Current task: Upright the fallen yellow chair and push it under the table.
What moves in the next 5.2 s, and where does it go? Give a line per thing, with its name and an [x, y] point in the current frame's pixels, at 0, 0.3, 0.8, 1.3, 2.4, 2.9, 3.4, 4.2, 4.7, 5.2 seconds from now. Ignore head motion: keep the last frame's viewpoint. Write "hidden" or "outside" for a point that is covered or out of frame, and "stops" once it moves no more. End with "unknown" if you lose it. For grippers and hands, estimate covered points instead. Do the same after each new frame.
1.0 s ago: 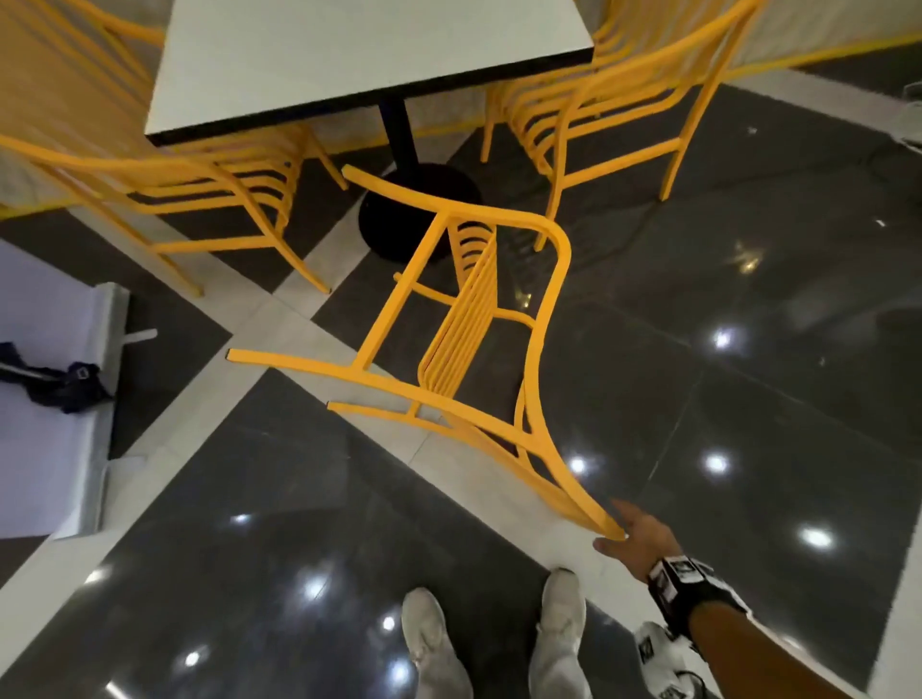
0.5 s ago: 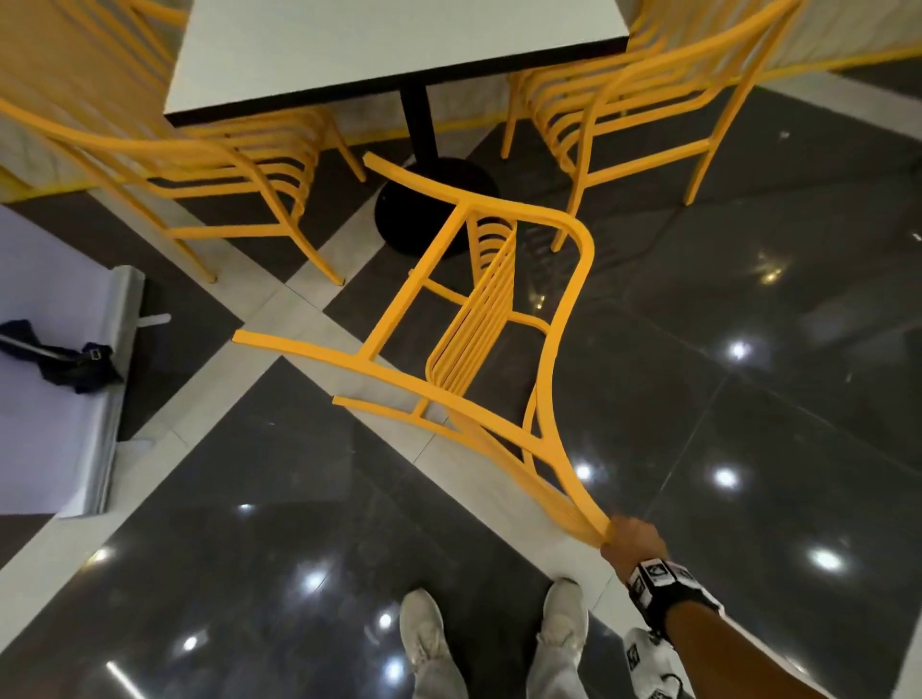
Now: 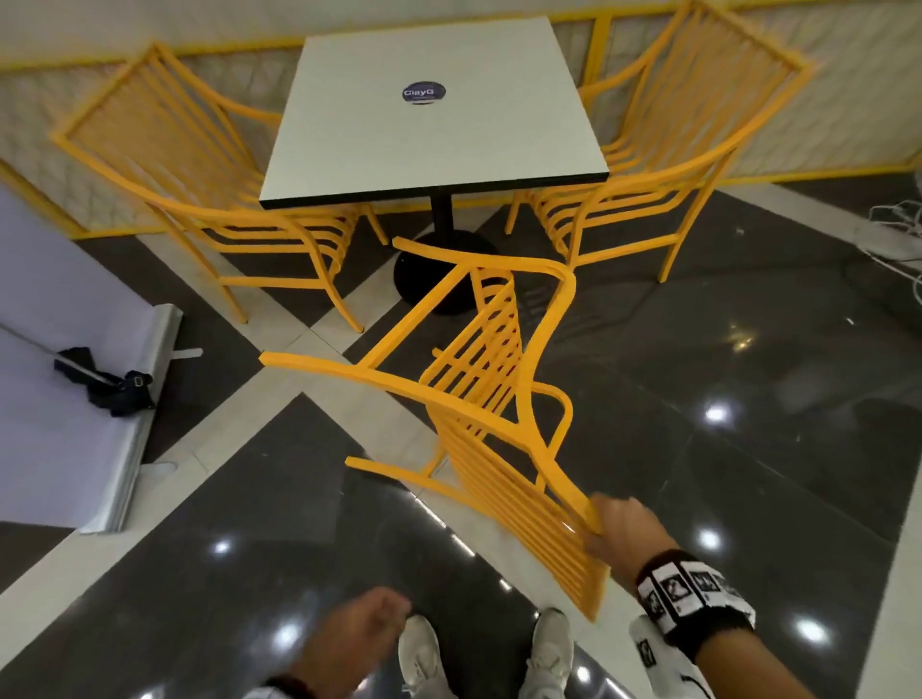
yellow slatted armchair: [461, 401] [447, 402] [446, 409] [429, 409] [432, 453] hidden hidden hidden hidden hidden

